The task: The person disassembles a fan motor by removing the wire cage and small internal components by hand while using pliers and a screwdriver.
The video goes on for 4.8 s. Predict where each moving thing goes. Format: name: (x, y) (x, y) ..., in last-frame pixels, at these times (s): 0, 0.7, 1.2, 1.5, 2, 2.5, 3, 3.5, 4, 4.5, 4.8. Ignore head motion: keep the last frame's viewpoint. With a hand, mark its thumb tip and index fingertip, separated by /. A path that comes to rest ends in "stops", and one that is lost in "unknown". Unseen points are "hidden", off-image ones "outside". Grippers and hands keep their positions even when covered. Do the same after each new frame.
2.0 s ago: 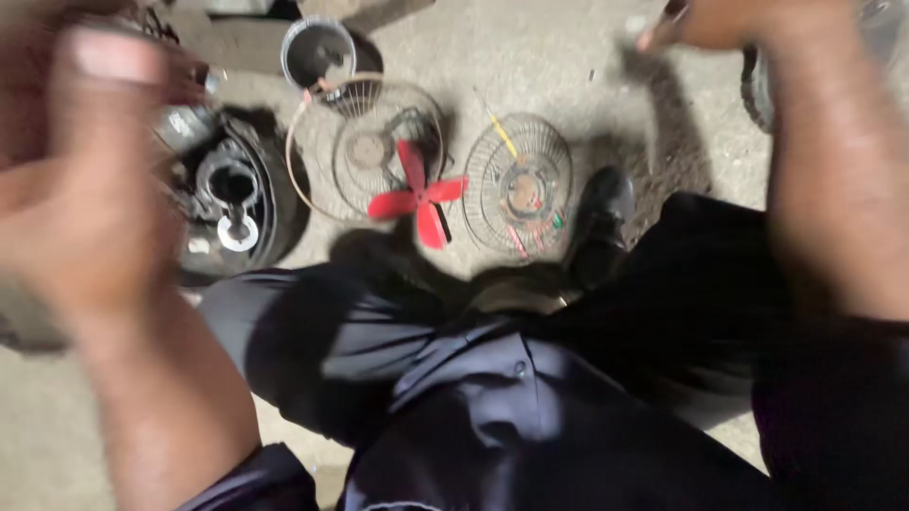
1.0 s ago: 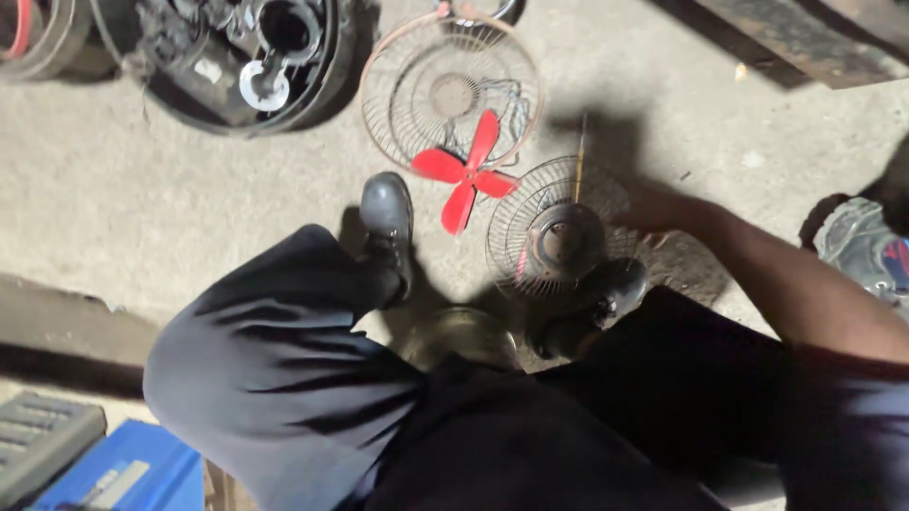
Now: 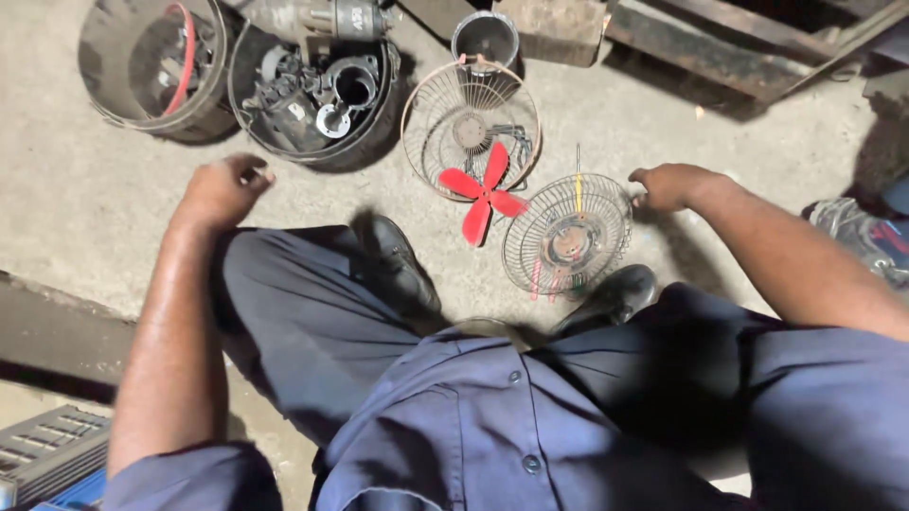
wire fan cage with motor: (568, 237) (576, 245) (564, 240) (568, 244) (567, 216) (518, 183) (491, 159) (486, 185) (511, 189) (488, 182) (481, 185)
left hand: (274, 178)/(260, 165) (427, 225)/(430, 207) (450, 204)/(448, 179) (429, 214)/(426, 189) (475, 228)/(477, 208) (469, 199)/(475, 177) (486, 158)/(483, 140) (496, 180)/(478, 151) (504, 172)/(493, 154) (478, 181)/(497, 178) (475, 180)/(501, 173)
right hand: (638, 202)/(632, 174) (682, 203)/(695, 173) (597, 249)/(612, 246) (607, 266)/(611, 245) (614, 254)/(620, 224) (575, 212)/(580, 184) (550, 193)/(558, 155) (540, 194)/(549, 150) (546, 205)/(569, 161) (467, 258)/(513, 196) (515, 221)/(517, 196)

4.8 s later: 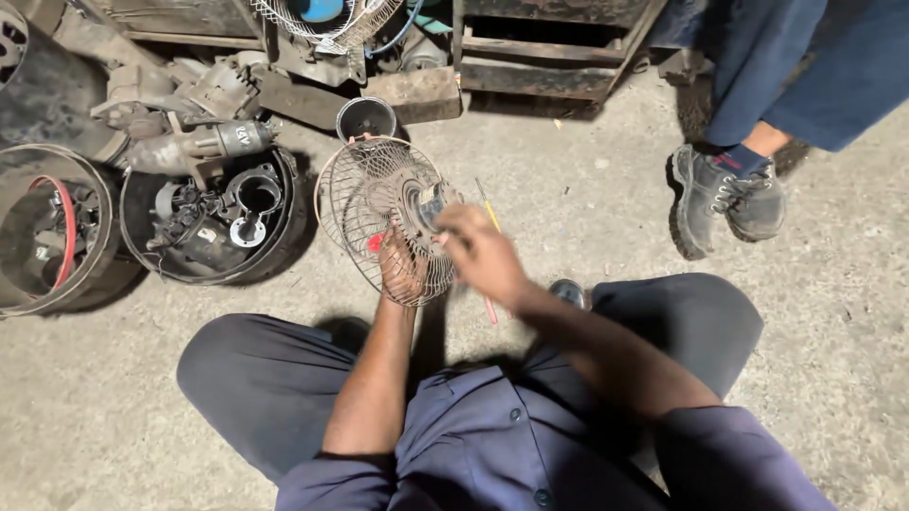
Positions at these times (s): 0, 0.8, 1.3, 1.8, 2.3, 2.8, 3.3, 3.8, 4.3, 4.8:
wire fan cage with motor: (402, 220) (408, 218) (404, 222) (403, 221) (402, 222) (397, 225) (392, 217) (391, 218) (380, 221) (361, 225)
round metal motor end cap: hidden (467, 213) (465, 214) (467, 211) (464, 211) (463, 208) (474, 199) (471, 200) (488, 193) (496, 226)
left hand: (394, 225)/(416, 213) (410, 214)/(419, 195) (402, 221)/(417, 206) (400, 218)/(415, 204) (396, 219)/(414, 204) (395, 222)/(411, 209) (387, 228)/(399, 212) (385, 226)/(405, 209) (367, 235)/(385, 216) (366, 245)/(374, 231)
right hand: (441, 242)/(436, 221) (451, 241)/(446, 184) (450, 243)/(445, 185) (447, 241)/(446, 186) (443, 240)/(447, 185) (453, 228)/(452, 180) (482, 201)/(466, 177) (482, 198)/(468, 181) (496, 196)/(497, 178) (501, 231)/(498, 225)

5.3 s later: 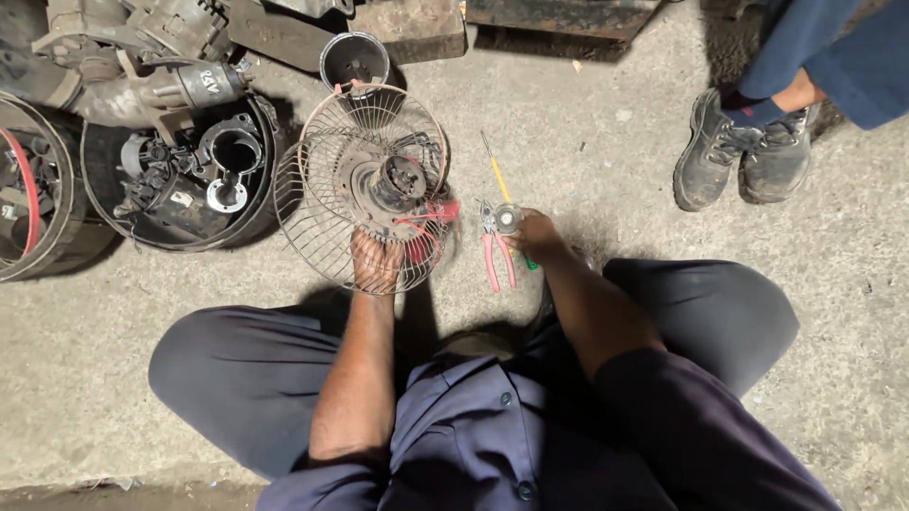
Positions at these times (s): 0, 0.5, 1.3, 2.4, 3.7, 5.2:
wire fan cage with motor: (364, 196) (370, 206) (375, 205) (388, 201) (381, 214) (398, 202)
left hand: (368, 225)/(377, 211) (373, 229)/(382, 215) (376, 213)/(393, 193) (375, 198)/(391, 195) (376, 219)/(394, 211) (416, 234)/(408, 205)
right hand: (504, 239)/(502, 226) (505, 228)/(506, 216) (418, 205)/(414, 173) (446, 202)/(441, 184) (516, 247)/(520, 245) (449, 197)/(447, 178)

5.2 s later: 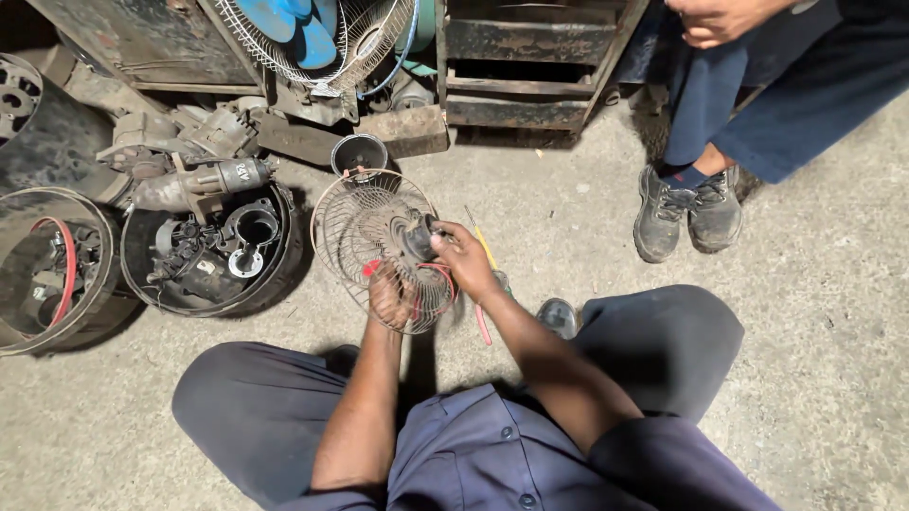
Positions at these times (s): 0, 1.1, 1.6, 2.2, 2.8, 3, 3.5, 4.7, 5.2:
left hand: (409, 283)/(402, 258) (372, 251)/(394, 235) (378, 252)/(395, 236) (375, 251)/(403, 241) (391, 260)/(405, 252) (394, 256)/(411, 250) (395, 255)/(411, 251) (386, 256)/(400, 252) (384, 255)/(398, 250)
right hand: (436, 242)/(434, 228) (424, 244)/(421, 231) (422, 245)/(422, 232) (441, 248)/(436, 235) (444, 250)/(442, 236) (447, 252)/(443, 239) (446, 251)/(443, 243) (486, 272)/(484, 272) (485, 276)/(485, 275)

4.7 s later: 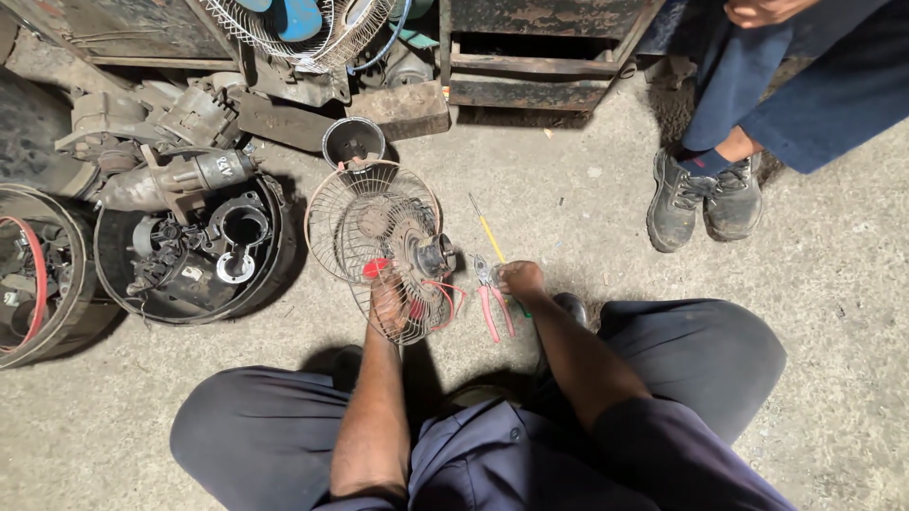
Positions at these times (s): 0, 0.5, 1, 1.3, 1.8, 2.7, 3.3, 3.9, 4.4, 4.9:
wire fan cage with motor: (402, 260) (399, 261) (394, 264) (391, 266) (391, 264) (422, 266) (417, 264) (397, 261) (432, 263) (449, 259)
left hand: (395, 262)/(409, 256) (393, 262)/(407, 256) (385, 270)/(400, 260) (388, 270)/(396, 261) (385, 265)/(397, 257) (409, 261)/(417, 254) (408, 260)/(419, 257) (404, 268)/(404, 249) (422, 258)/(431, 247) (453, 261)/(457, 279)
right hand: (499, 272)/(497, 271) (498, 275)/(498, 274) (498, 275)/(497, 273) (499, 270)/(500, 272) (515, 269)/(512, 268) (472, 246)/(452, 231) (469, 243)/(450, 236) (455, 239)/(436, 223) (446, 241)/(454, 197) (471, 216)/(459, 215)

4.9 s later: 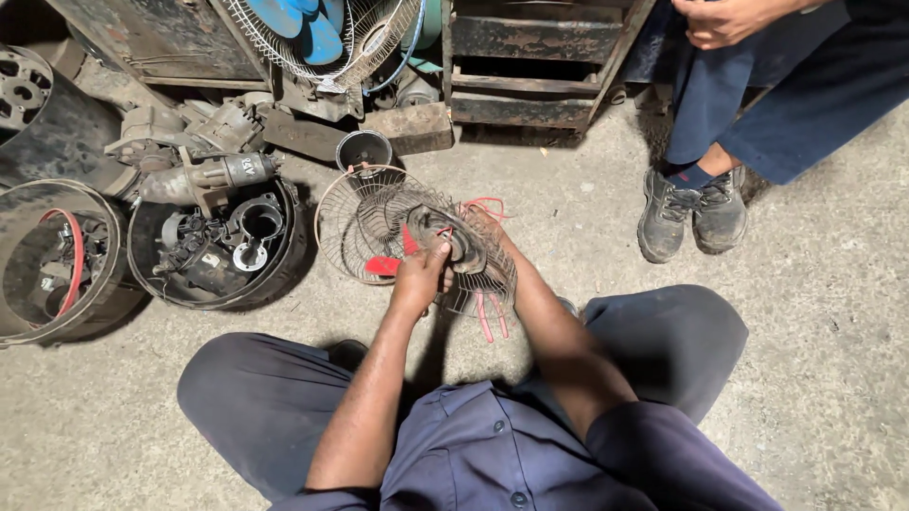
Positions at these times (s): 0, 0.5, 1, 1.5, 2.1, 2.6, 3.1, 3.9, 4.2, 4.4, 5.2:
wire fan cage with motor: (443, 247) (452, 247) (456, 243) (430, 251) (407, 246) (407, 241) (416, 295) (427, 330) (432, 328) (431, 329) (444, 328)
left hand: (445, 244)/(449, 264) (445, 240)/(450, 264) (449, 239)/(451, 269) (421, 243)/(437, 248) (402, 247)/(412, 229) (359, 236)/(381, 229) (371, 264)/(365, 267) (396, 298)/(373, 307) (397, 300)/(377, 302) (387, 301)/(376, 302) (405, 303)/(384, 300)
right hand: (465, 210)/(455, 211) (468, 209)/(455, 211) (475, 199)/(461, 200) (456, 199)/(442, 192) (425, 242)/(429, 193) (426, 235)/(437, 194) (421, 297)/(427, 264) (434, 325)/(432, 298) (433, 324)/(431, 297) (435, 320)/(436, 295) (433, 320)/(437, 291)

